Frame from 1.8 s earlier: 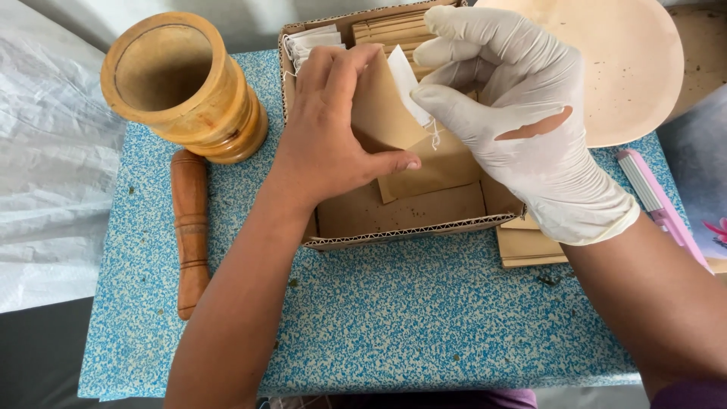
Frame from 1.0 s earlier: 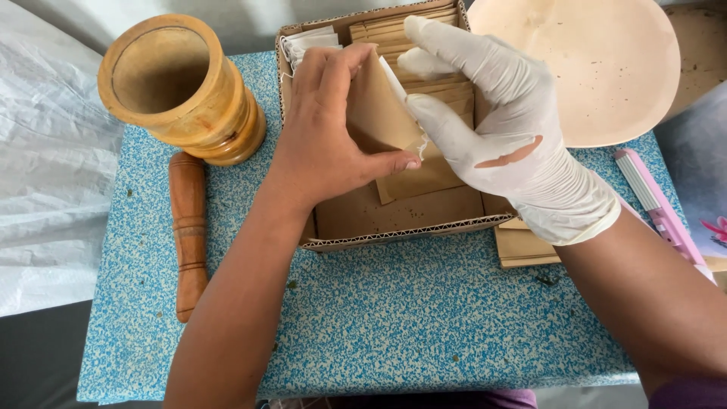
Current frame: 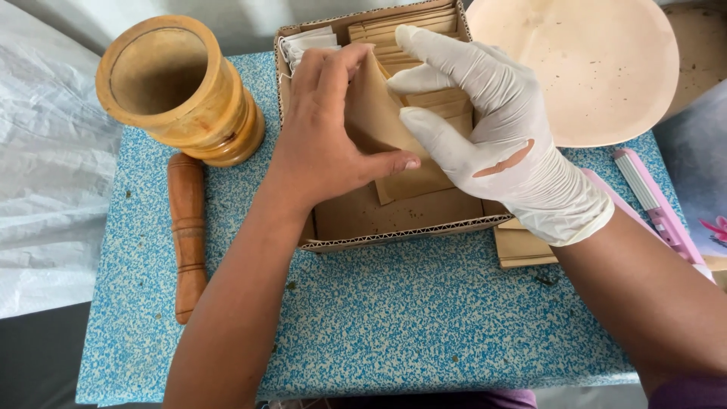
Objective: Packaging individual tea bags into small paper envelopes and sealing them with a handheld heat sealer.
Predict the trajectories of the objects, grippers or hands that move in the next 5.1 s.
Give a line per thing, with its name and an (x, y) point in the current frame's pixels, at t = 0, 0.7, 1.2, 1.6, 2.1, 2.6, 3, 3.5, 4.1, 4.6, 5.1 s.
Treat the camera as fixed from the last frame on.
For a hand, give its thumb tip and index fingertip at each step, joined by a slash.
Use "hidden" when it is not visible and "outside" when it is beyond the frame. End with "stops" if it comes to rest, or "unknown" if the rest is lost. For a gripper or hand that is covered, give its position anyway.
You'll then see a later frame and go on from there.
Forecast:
brown paper envelope: (374, 108) (374, 108) (372, 108) (376, 106) (389, 94) (390, 91) (388, 89) (380, 84) (380, 95) (387, 100) (388, 102)
left hand: (424, 164)/(372, 55) (424, 164)/(374, 56) (419, 163)/(372, 55) (404, 144)/(374, 58) (407, 153)/(374, 51) (408, 157)/(370, 44) (409, 152)/(367, 47) (401, 152)/(347, 56) (402, 158)/(357, 65) (409, 163)/(367, 66) (411, 162)/(367, 69)
right hand: (411, 110)/(410, 38) (410, 117)/(407, 38) (403, 116)/(414, 29) (386, 141)/(428, 3) (410, 112)/(432, 1) (412, 100)/outside (408, 103)/outside (437, 118)/(434, 27) (431, 99)/outside (428, 106)/outside (409, 126)/(414, 6)

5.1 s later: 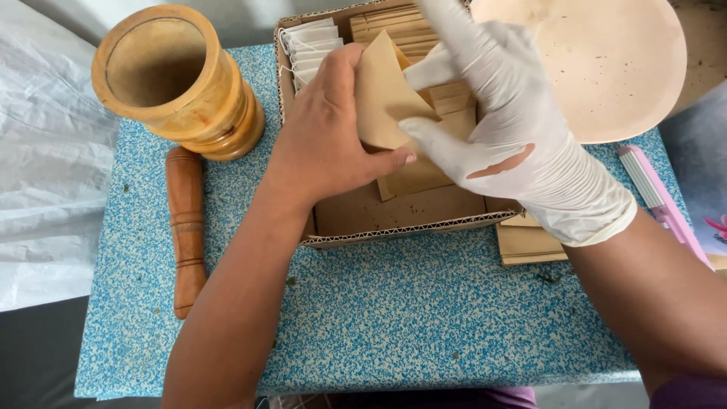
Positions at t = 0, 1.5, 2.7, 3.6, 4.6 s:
brown paper envelope: (391, 95) (412, 125) (416, 123) (408, 120) (497, 124)
left hand: (414, 156)/(370, 60) (387, 101)/(376, 100) (404, 159)/(370, 119) (396, 151)/(355, 127) (564, 173)/(559, 44)
right hand: (412, 120)/outside (420, 117)/(418, 8) (434, 107)/(407, 41) (436, 118)/(414, 28) (546, 137)/(541, 84)

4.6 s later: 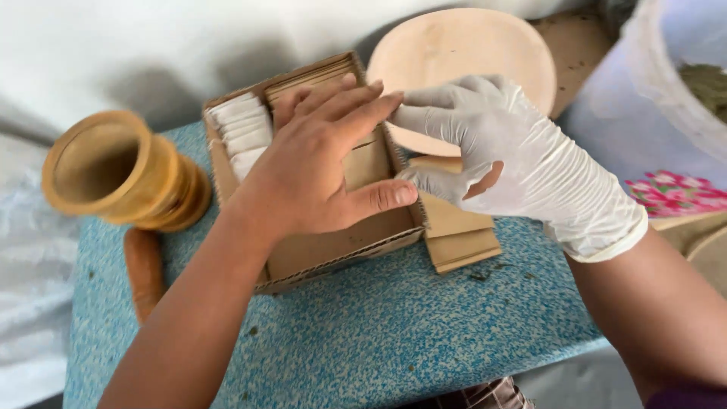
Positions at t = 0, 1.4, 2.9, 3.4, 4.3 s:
brown paper envelope: (366, 165) hidden (310, 176) (322, 177) (326, 181)
pink handheld heat sealer: hidden (483, 131) (337, 134) (339, 137) (331, 141)
left hand: (413, 196)/(396, 96) (437, 173)/(454, 95) (277, 163)/(268, 169) (308, 192)/(292, 195) (312, 186)/(281, 203)
right hand: (406, 168)/(390, 129) (464, 163)/(490, 84) (352, 141)/(324, 118) (348, 139)/(329, 128) (332, 148)/(321, 133)

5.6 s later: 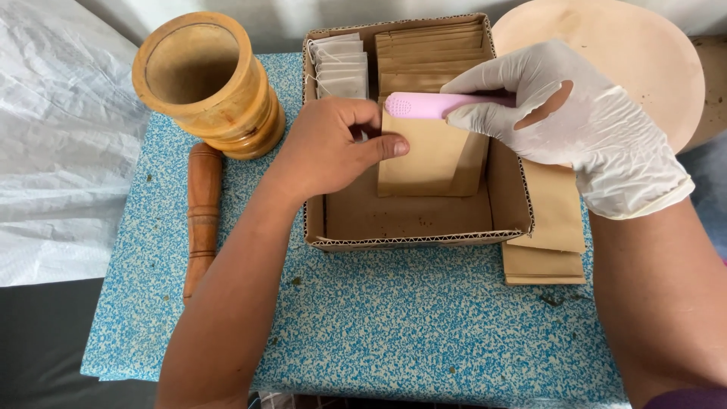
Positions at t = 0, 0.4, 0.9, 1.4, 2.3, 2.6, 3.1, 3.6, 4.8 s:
brown paper envelope: (421, 148) (429, 143) (429, 144) (440, 140) (435, 147) (434, 149) (427, 143) (424, 136) (418, 142)
pink handheld heat sealer: (454, 108) (453, 109) (447, 115) (458, 114) (438, 121) (439, 124) (440, 117) (449, 106) (441, 106)
left hand: (409, 146)/(383, 151) (425, 127)/(437, 86) (427, 136)/(428, 76) (440, 144)/(446, 82) (435, 130)/(424, 89) (436, 150)/(430, 83) (415, 150)/(424, 77) (431, 164)/(428, 68) (409, 138)/(414, 86)
right hand: (457, 111)/(442, 99) (452, 110)/(437, 109) (441, 71)/(505, 126) (456, 70)/(498, 124) (434, 67)/(478, 131) (442, 73)/(488, 131) (443, 67)/(496, 119) (448, 56)/(499, 112) (447, 57)/(492, 112)

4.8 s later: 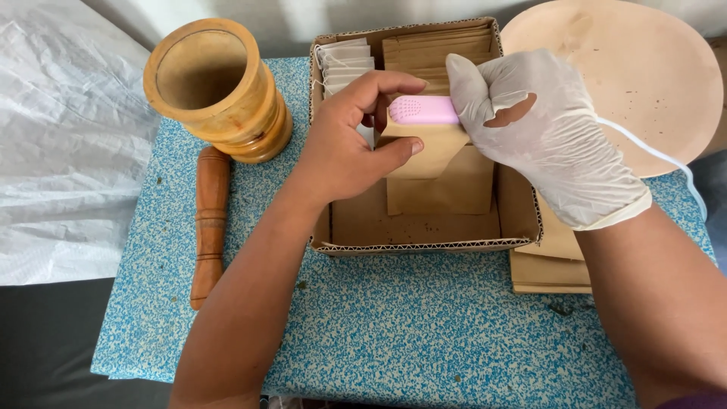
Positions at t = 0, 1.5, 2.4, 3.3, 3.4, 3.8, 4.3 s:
brown paper envelope: (424, 148) (422, 141) (437, 147) (431, 193) (436, 204) stops
pink handheld heat sealer: (448, 110) (450, 111) (479, 71) (483, 65) (482, 71) (490, 102) (670, 163)
left hand: (415, 143)/(420, 91) (429, 154)/(419, 112) (429, 152)/(420, 144) (425, 190)/(446, 120) (420, 189)/(428, 123) (438, 145)/(424, 29) (596, 149)/(628, 96)
right hand: (454, 61)/(500, 117) (455, 60)/(509, 119) (491, 17)/(520, 99) (460, 102)/(484, 86) (478, 109)/(484, 97) (511, 142)/(486, 97) (647, 202)/(636, 138)

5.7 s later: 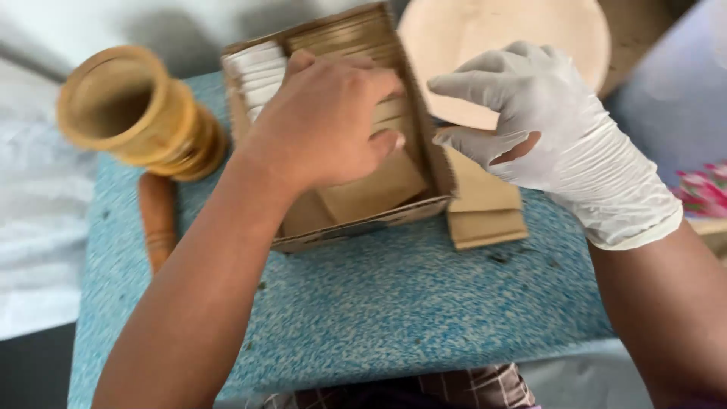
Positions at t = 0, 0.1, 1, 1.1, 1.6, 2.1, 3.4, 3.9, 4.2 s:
brown paper envelope: (373, 185) (373, 185) (362, 177) (361, 175) (343, 138) (355, 153) (352, 139) stops
row of brown paper envelopes: (358, 57) (358, 57) (348, 92) (349, 89) (340, 77) (346, 79) (346, 74) stops
left hand: (399, 142)/(387, 108) (344, 155)/(330, 123) (330, 186)/(313, 138) (334, 189)/(316, 140) (333, 163)/(303, 120) (334, 169)/(304, 118) (330, 163)/(299, 118) (323, 151)/(298, 96) (312, 166)/(289, 137)
right hand: (444, 126)/(438, 86) (394, 145)/(380, 104) (389, 181)/(382, 119) (392, 182)/(380, 124) (372, 137)/(372, 94) (387, 159)/(385, 99) (375, 150)/(398, 88) (379, 162)/(382, 88) (384, 146)/(386, 92)

